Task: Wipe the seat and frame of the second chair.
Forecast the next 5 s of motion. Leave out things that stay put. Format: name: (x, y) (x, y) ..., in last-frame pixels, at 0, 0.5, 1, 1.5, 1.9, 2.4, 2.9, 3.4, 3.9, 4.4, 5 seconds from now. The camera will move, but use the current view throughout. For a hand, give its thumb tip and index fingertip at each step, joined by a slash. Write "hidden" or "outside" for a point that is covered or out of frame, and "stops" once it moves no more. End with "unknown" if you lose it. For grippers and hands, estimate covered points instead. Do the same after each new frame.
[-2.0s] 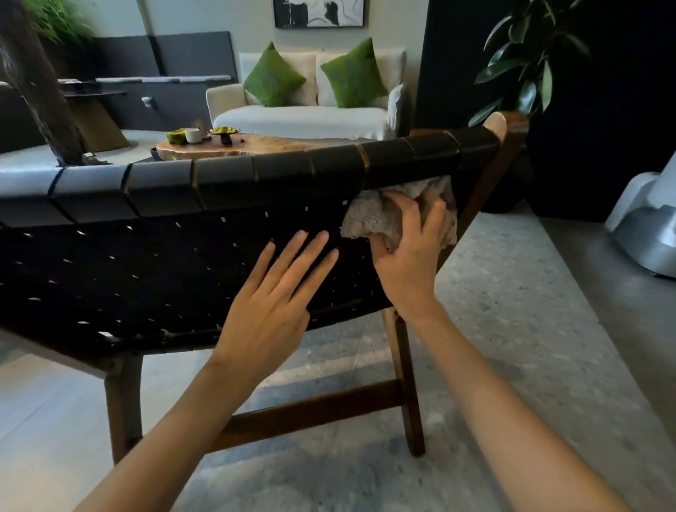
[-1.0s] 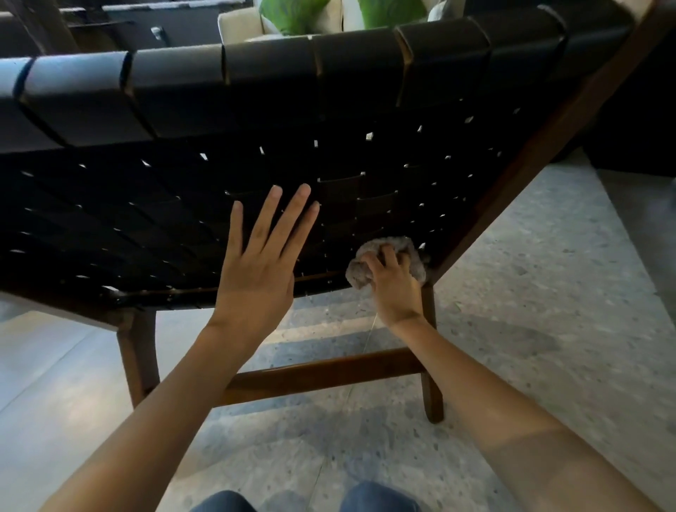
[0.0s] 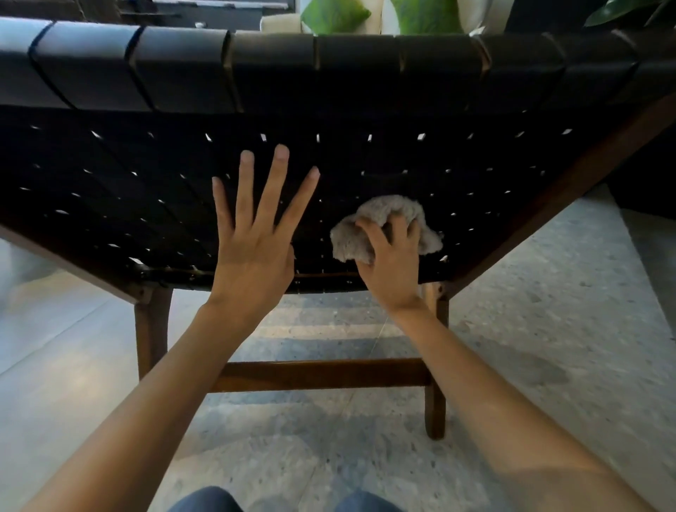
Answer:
gray cleaning cloth: (384, 227) (368, 272) (335, 168) (326, 246) (323, 273) (252, 173) (259, 173) (284, 271) (179, 167) (206, 199) (192, 273)
left hand: (277, 230)/(305, 167) (273, 238)/(303, 174) (202, 224)/(209, 139) (203, 225)/(217, 150) (197, 231)/(206, 155) (128, 234)/(94, 141) (139, 221)/(113, 128) (142, 229)/(124, 141) (11, 243)/outside (1, 211)/outside outside
right hand: (361, 241)/(363, 211) (358, 287)/(345, 265) (314, 185)/(312, 135) (310, 270)/(299, 239) (309, 285)/(293, 272) (240, 187)/(206, 124) (247, 171)/(212, 139) (271, 297)/(247, 274) (171, 166)/(106, 136) (190, 205)/(134, 181) (188, 284)/(143, 269)

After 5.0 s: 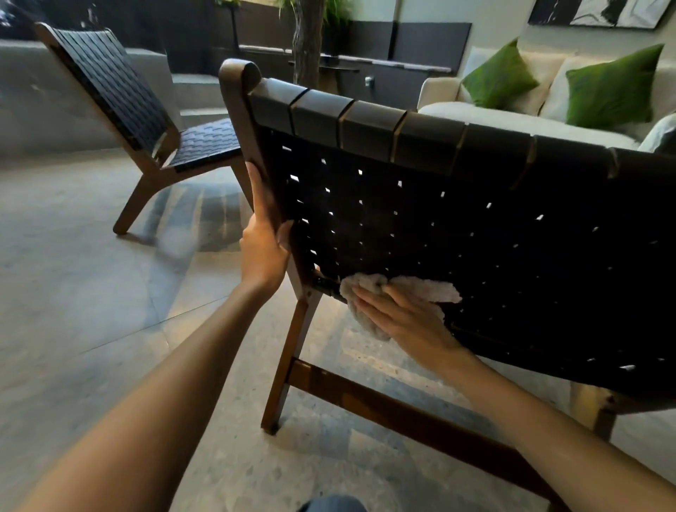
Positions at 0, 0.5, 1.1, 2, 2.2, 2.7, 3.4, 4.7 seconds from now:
gray cleaning cloth: (393, 300) (365, 194) (367, 293) (301, 186) (304, 191) (327, 274) (362, 302) outside
left hand: (287, 218)/(251, 174) (286, 220)/(245, 167) (289, 222)/(244, 173) (235, 213)/(245, 142) (244, 231)/(249, 163) (267, 270)/(274, 219) (298, 307)/(307, 260) (486, 371)/(499, 329)
right hand: (389, 308)/(355, 283) (371, 197)/(332, 165) (358, 305)/(333, 280) (286, 201)/(285, 161) (293, 206)/(289, 165) (317, 304)/(313, 268) (346, 312)/(338, 285) outside

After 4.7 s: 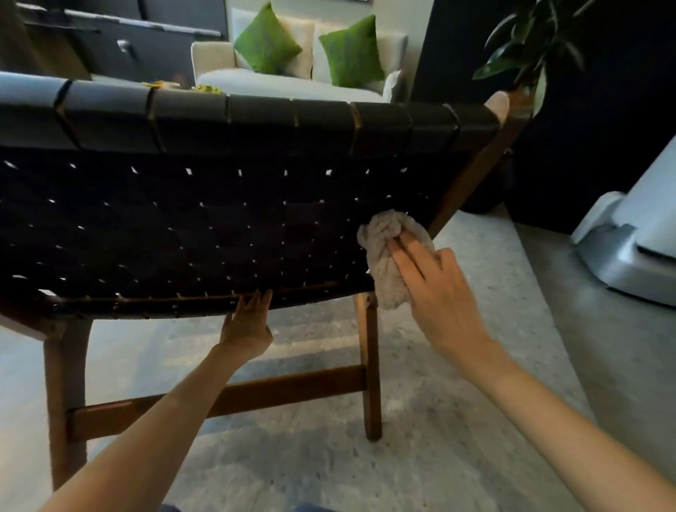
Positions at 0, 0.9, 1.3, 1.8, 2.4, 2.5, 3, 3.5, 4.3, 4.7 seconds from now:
gray cleaning cloth: (393, 253) (376, 276) (352, 289) (326, 300) (261, 387) (258, 393) (294, 365) (301, 340) (300, 395) (303, 388)
left hand: (264, 322)/(267, 281) (253, 327)/(281, 286) (251, 330)/(275, 286) (272, 337)/(257, 293) (242, 370)/(250, 353) (228, 362)/(232, 362) (243, 332)/(242, 332) (226, 346)/(253, 321) (282, 398)/(287, 360) (291, 398)/(288, 363)
right hand: (414, 275)/(396, 244) (376, 296)/(372, 258) (344, 305)/(356, 272) (323, 323)/(310, 288) (278, 376)/(254, 374) (276, 358)/(256, 364) (310, 336)/(306, 327) (345, 330)/(334, 321) (311, 398)/(308, 365) (315, 400)/(309, 365)

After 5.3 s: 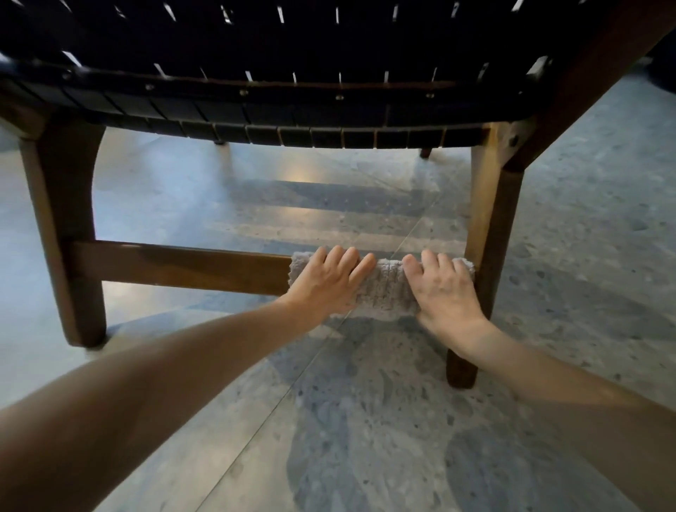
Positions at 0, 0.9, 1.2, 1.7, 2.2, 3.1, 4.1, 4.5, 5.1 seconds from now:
gray cleaning cloth: (380, 285) (213, 269) (151, 265) (227, 271) (381, 290) (577, 209) outside (518, 177) (502, 194)
left hand: (360, 291)/(370, 248) (190, 289)/(181, 238) (113, 278)/(111, 242) (206, 287)/(199, 236) (362, 282)/(376, 244) (518, 132)/(520, 111) outside (510, 144)/(492, 142) (487, 157)/(499, 157)
right hand: (425, 298)/(413, 261) (240, 281)/(225, 240) (177, 280)/(157, 236) (231, 297)/(235, 245) (417, 285)/(401, 248) outside outside (554, 143)/(569, 126) (534, 158)/(508, 152)

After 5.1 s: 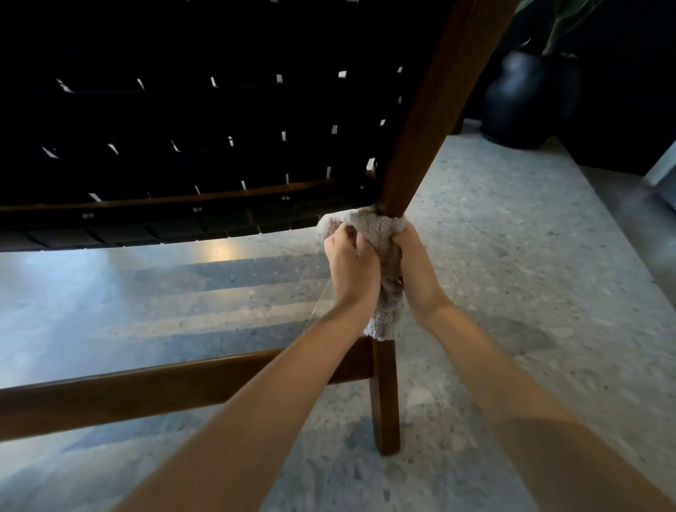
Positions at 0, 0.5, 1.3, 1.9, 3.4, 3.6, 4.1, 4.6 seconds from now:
gray cleaning cloth: (375, 264) (373, 298) (365, 385) (382, 440) outside outside outside outside
left hand: (355, 234)/(366, 231) (380, 280)/(377, 257) (368, 411)/(374, 390) (366, 458)/(374, 466) outside outside outside outside
right hand: (390, 232)/(370, 229) (383, 278)/(364, 277) (392, 371)/(394, 332) (406, 426)/(398, 409) outside outside outside outside

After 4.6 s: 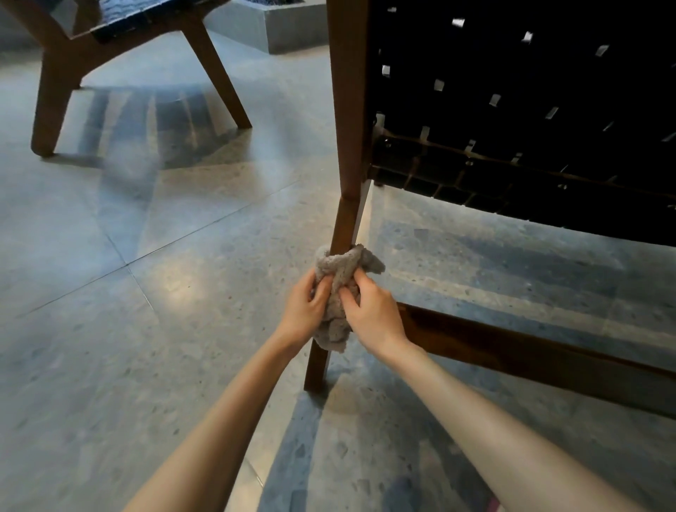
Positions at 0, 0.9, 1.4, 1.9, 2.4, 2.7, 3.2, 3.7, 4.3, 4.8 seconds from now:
gray cleaning cloth: (340, 292) (335, 361) (326, 345) (341, 230) hidden hidden outside (356, 158) (384, 201) (406, 190)
left hand: (331, 275)/(343, 269) (320, 338)/(326, 319) (314, 329)/(323, 329) (328, 172)/(331, 156) unknown
right hand: (340, 281)/(340, 263) (340, 353)/(337, 344) (331, 332)/(327, 339) (361, 188)/(366, 152) unknown

